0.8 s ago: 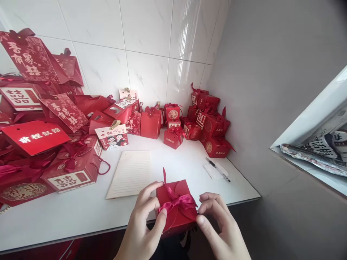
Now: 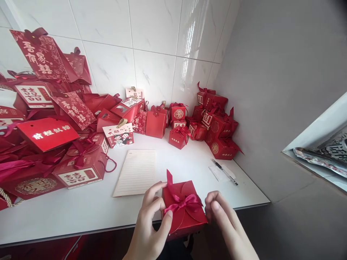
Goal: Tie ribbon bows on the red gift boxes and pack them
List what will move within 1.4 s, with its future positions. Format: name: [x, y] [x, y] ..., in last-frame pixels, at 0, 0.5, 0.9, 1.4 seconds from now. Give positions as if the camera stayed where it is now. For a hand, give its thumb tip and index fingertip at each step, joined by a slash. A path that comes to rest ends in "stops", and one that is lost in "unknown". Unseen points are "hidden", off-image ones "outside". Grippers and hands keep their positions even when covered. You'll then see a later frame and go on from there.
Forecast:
left hand: [167, 205]/[164, 221] [172, 202]/[162, 219] [169, 201]/[158, 217] [167, 201]/[159, 217]
right hand: [209, 200]/[206, 211] [197, 201]/[204, 221] [205, 201]/[213, 221] [206, 201]/[214, 221]

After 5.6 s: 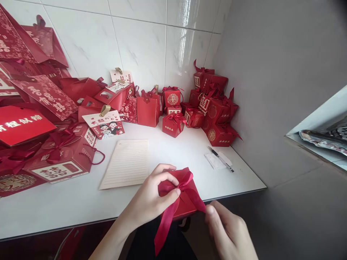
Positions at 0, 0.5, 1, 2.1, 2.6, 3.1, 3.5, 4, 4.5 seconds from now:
left hand: [178, 188]/[179, 190] [175, 187]/[175, 190] [178, 188]/[178, 186] [175, 188]/[178, 189] [180, 188]/[181, 193] [164, 173]/[161, 176] [170, 175]/[158, 191] [162, 178]/[161, 193] [161, 178]/[159, 196]
right hand: [206, 205]/[215, 235] [209, 206]/[213, 241] [233, 189]/[225, 206] [166, 226]/[154, 233] [159, 227]/[150, 240] [209, 217]/[203, 222] [186, 174]/[192, 186] [196, 177]/[203, 189] [203, 173]/[205, 188]

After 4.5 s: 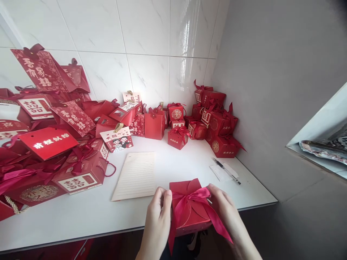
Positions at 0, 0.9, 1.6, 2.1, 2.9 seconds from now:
left hand: [169, 188]/[167, 206] [175, 199]/[180, 190] [174, 197]/[172, 181] [173, 205]/[167, 222] [169, 207]/[167, 221]
right hand: [208, 184]/[212, 199] [228, 231]/[223, 235] [210, 210]/[213, 228] [212, 205]/[215, 221] [226, 222]/[221, 197]

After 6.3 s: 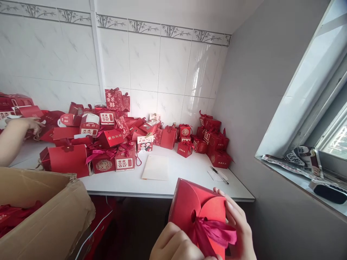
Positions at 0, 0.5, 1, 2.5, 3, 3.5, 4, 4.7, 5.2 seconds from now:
red gift box with satin ribbon bow: [198, 219] [193, 189] [190, 181] [190, 175] stops
right hand: [212, 241]/[226, 202] [208, 209]/[210, 181] [192, 191]/[201, 172] [186, 188]/[181, 189] unknown

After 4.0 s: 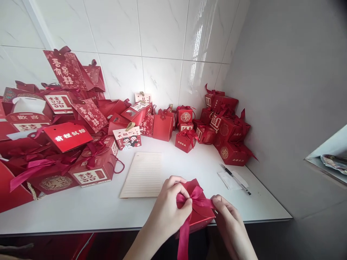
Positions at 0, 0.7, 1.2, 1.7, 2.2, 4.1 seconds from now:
left hand: [187, 199]/[189, 204] [187, 200]/[189, 204] [176, 187]/[171, 193] [176, 192]/[168, 207] [175, 192]/[168, 207] [190, 199]/[192, 205]
right hand: [213, 197]/[214, 211] [223, 208]/[223, 224] [206, 180]/[213, 199] [206, 190]/[210, 205] [210, 188]/[212, 204] [222, 247]/[211, 229]

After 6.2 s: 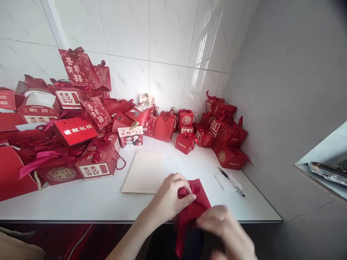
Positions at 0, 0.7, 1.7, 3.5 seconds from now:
left hand: [192, 194]/[190, 194] [179, 188]/[174, 199] [182, 182]/[173, 195] unknown

